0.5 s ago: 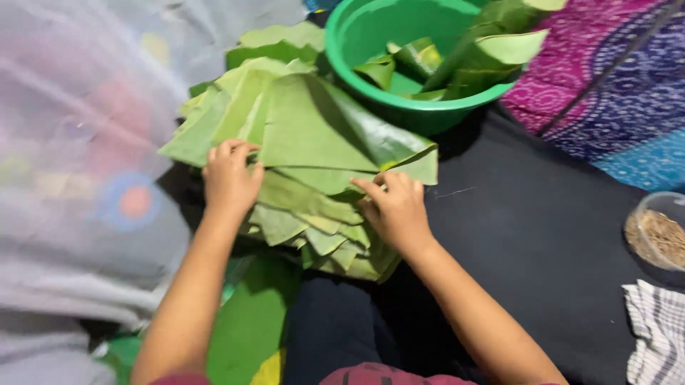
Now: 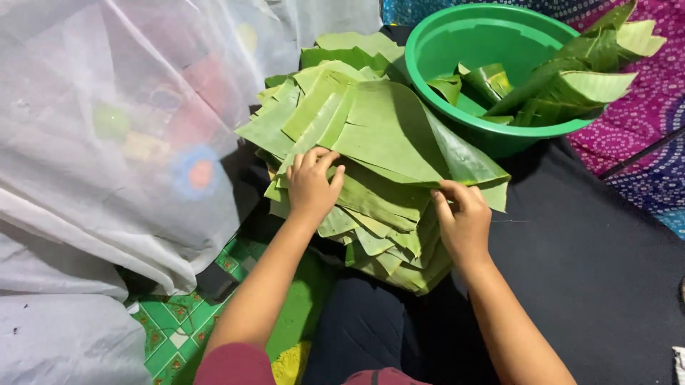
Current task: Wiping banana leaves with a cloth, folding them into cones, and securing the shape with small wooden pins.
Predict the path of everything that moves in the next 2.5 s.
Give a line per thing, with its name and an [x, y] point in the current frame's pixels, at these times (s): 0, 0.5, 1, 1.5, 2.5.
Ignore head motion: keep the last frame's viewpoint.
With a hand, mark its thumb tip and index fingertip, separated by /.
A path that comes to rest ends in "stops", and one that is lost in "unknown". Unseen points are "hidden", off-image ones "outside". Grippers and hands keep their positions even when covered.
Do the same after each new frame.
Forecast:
flat light green banana leaf: [324, 111] [325, 91] [322, 100] [319, 101] [281, 78]
banana leaf with a curled edge: [405, 133] [387, 109] [384, 127] stops
left hand: [343, 169]/[337, 159] [321, 145]/[319, 132] [307, 138]/[298, 124] [298, 133]/[292, 128] [200, 108]/[202, 107]
right hand: [436, 196]/[438, 186] [423, 189]/[420, 156] [446, 201]/[460, 213] [385, 217]/[392, 183] [378, 212]/[383, 179]

